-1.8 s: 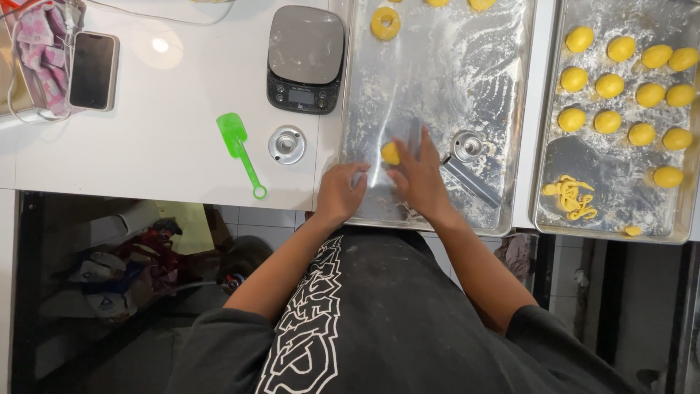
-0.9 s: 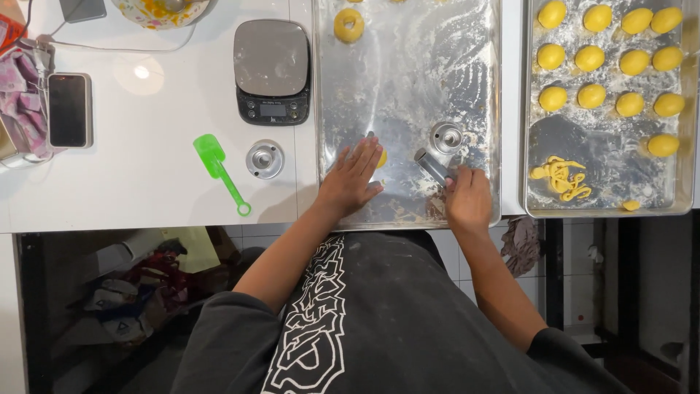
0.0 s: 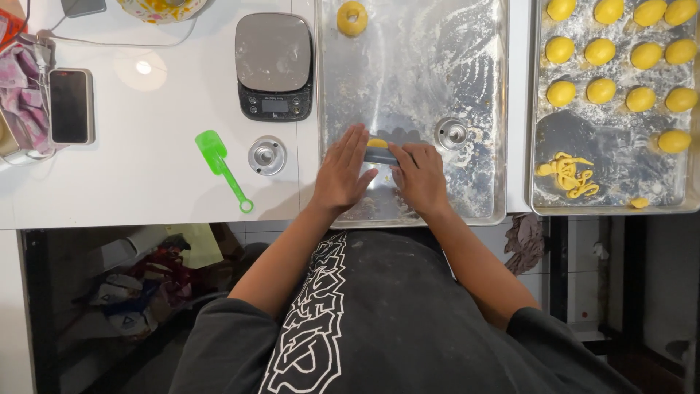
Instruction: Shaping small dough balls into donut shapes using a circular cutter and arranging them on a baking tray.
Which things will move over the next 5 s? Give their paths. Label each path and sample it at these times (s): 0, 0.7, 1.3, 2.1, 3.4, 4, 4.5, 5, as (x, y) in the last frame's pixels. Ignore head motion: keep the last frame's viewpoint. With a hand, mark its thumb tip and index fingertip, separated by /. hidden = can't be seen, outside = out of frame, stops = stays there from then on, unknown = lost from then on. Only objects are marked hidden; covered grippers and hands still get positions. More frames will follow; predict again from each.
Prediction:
yellow dough piece: (377, 148) (376, 148) (376, 147) (378, 147) (382, 151) (394, 177) (441, 184) (464, 196)
gray tube rolling pin: (392, 158) (380, 150) (381, 126) (382, 156) (464, 188) (467, 183) (505, 169) (515, 179)
left hand: (377, 166)/(368, 133) (367, 147)/(360, 124) (363, 106)/(362, 71) (373, 159)/(360, 125) (380, 148)/(373, 138) (396, 176)/(395, 175) (445, 174)/(439, 168) (466, 192)/(467, 184)
right hand: (391, 165)/(391, 144) (390, 152)/(388, 129) (394, 113)/(401, 86) (391, 172)/(406, 140) (477, 207)/(480, 194) (477, 203)/(480, 191) (509, 195)/(517, 181) (513, 203)/(522, 192)

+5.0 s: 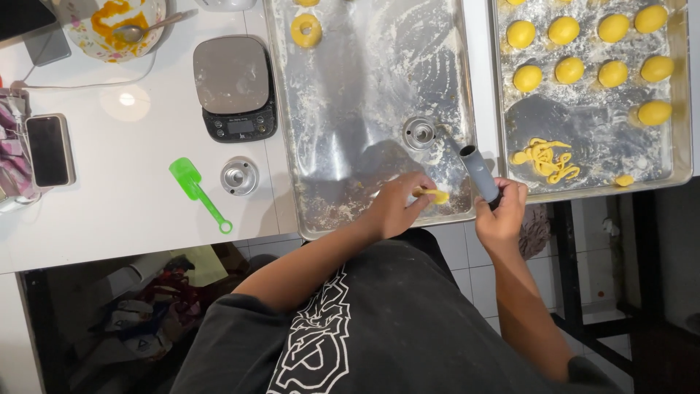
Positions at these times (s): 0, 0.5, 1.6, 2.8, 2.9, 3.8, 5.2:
yellow dough piece: (435, 196) (351, 144) stops
gray tube rolling pin: (480, 175) (454, 163) (357, 146) (347, 160) (346, 156) (350, 134) (420, 169)
left hand: (431, 194)/(432, 186) (343, 166)/(325, 142) (336, 151)/(331, 126) (324, 167)/(333, 153) (323, 162)/(334, 147) (340, 115)/(335, 108) (380, 153)/(368, 128)
right hand: (484, 198)/(492, 186) (463, 186)/(471, 173) (367, 155)/(375, 138) (371, 176)/(360, 166) (367, 169)/(358, 155) (360, 135)/(369, 119) (410, 139)/(416, 122)

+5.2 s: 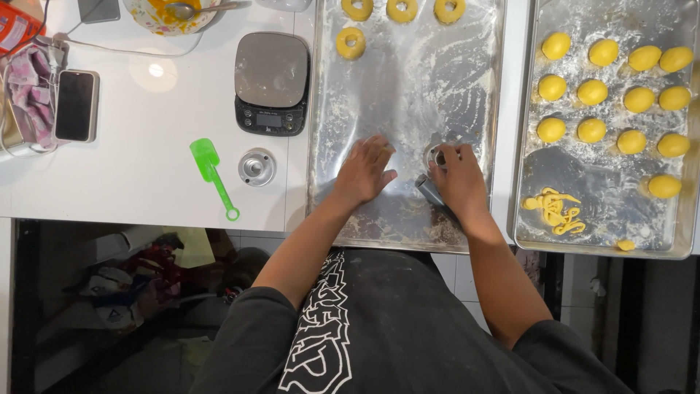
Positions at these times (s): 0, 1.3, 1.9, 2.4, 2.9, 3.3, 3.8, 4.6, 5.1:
gray tube rolling pin: (435, 197) (435, 197) (435, 197) (435, 197) (437, 191) (413, 160) (429, 171) (389, 155) (401, 156)
round metal donut cutter: (440, 158) (369, 157) (369, 153) (377, 150) (332, 171) (331, 177) (329, 184) hidden hidden
left hand: (399, 172)/(393, 146) (373, 179)/(351, 146) (334, 197)/(329, 182) (379, 167)/(371, 141) (341, 181)/(324, 163) (368, 174)/(369, 150) (393, 202)/(388, 154) (369, 183)/(361, 153) (364, 180)/(358, 155)
right hand: (432, 164)/(440, 149) (375, 169)/(369, 151) (422, 169)/(418, 131) (442, 175)/(445, 152) (437, 207)/(450, 195) (408, 169)/(424, 156) (424, 176)/(441, 165) (387, 165)/(400, 152) (396, 165)/(412, 151)

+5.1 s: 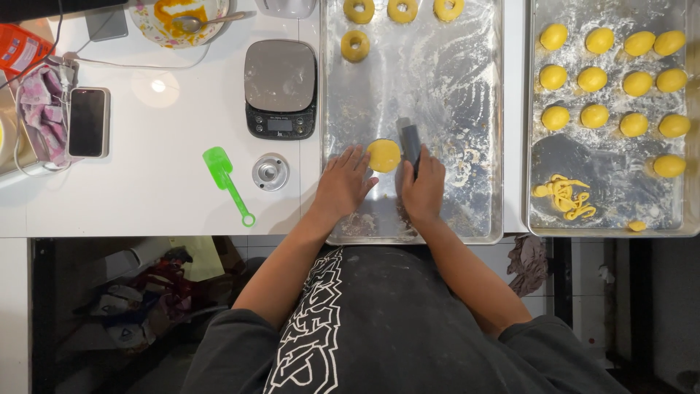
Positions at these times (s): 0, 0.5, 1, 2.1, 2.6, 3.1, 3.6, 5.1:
gray tube rolling pin: (412, 152) (389, 160) (458, 151) stops
round metal donut cutter: hidden (346, 189) (380, 158) (380, 157) (380, 153) (378, 150) (384, 154) (367, 154)
left hand: (377, 179)/(368, 154) (355, 209)/(345, 181) (383, 174)/(376, 143) (375, 177)/(365, 140) (377, 172)/(367, 140) (352, 182)/(342, 151) (274, 215)/(254, 196) (237, 237)/(214, 224)
right hand: (407, 162)/(422, 147) (389, 171)/(392, 150) (457, 167)/(470, 146) (381, 170)/(380, 149) (381, 164)/(380, 143) (377, 163)/(379, 138) (376, 161)/(387, 148) (364, 147)/(367, 139)

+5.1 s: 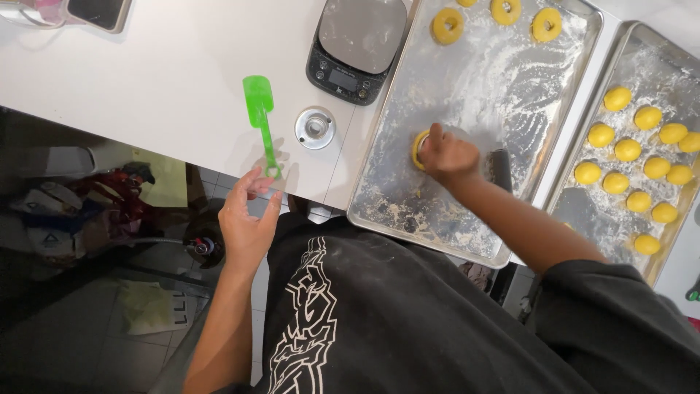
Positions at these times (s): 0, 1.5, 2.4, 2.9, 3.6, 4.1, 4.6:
thin yellow dough strip: hidden hidden hidden hidden hidden (442, 129) (442, 166)
left hand: (280, 193)/(260, 170) (331, 188)/(323, 161) (437, 165)/(446, 143) (426, 163)/(432, 147) (426, 165)/(435, 147) (440, 171)/(440, 133) (426, 168)/(432, 144)
right hand: (430, 141)/(435, 134) (425, 144)/(442, 144) (464, 167)/(471, 152) (459, 170)/(465, 153) (449, 150)/(451, 154) (456, 131)/(455, 132) (451, 172)/(449, 171)

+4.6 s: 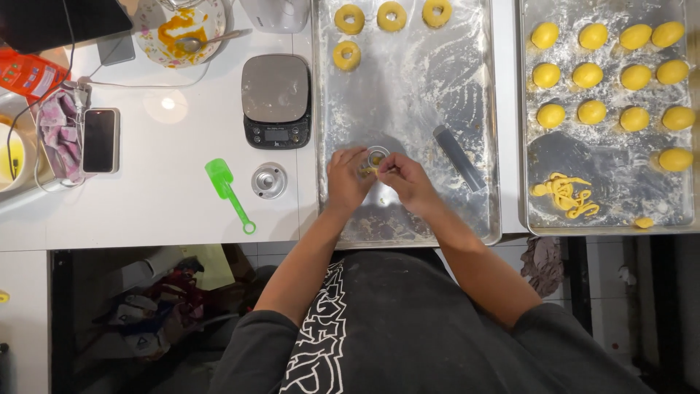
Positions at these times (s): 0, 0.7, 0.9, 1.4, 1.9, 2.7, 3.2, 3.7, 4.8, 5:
yellow dough piece: (374, 163) (374, 163) (374, 163) (374, 163) (374, 163) (374, 163) (375, 171) (387, 173) (394, 114) (395, 70)
round metal donut cutter: (375, 160) (376, 161) (376, 161) (375, 161) (376, 160) (344, 138) (338, 158) (341, 167) (334, 163) hidden
thin yellow dough strip: (376, 170) (422, 164) (449, 162) (644, 195) (583, 193) stops
left hand: (376, 176)/(370, 154) (366, 190)/(367, 159) (365, 187)/(367, 159) (366, 181)/(365, 155) (380, 171)/(378, 151) (351, 145)/(340, 125) (345, 165)/(333, 144) (348, 176)/(339, 153) (394, 116)/(382, 107) (395, 70)/(385, 62)
right hand: (382, 172)/(381, 172) (470, 149)/(471, 151) (516, 147)/(519, 144) outside (573, 207)/(608, 193) (405, 177)/(408, 161) (374, 175)/(382, 168) (391, 173)/(391, 162) (400, 112)/(401, 104) (401, 66)/(403, 58)

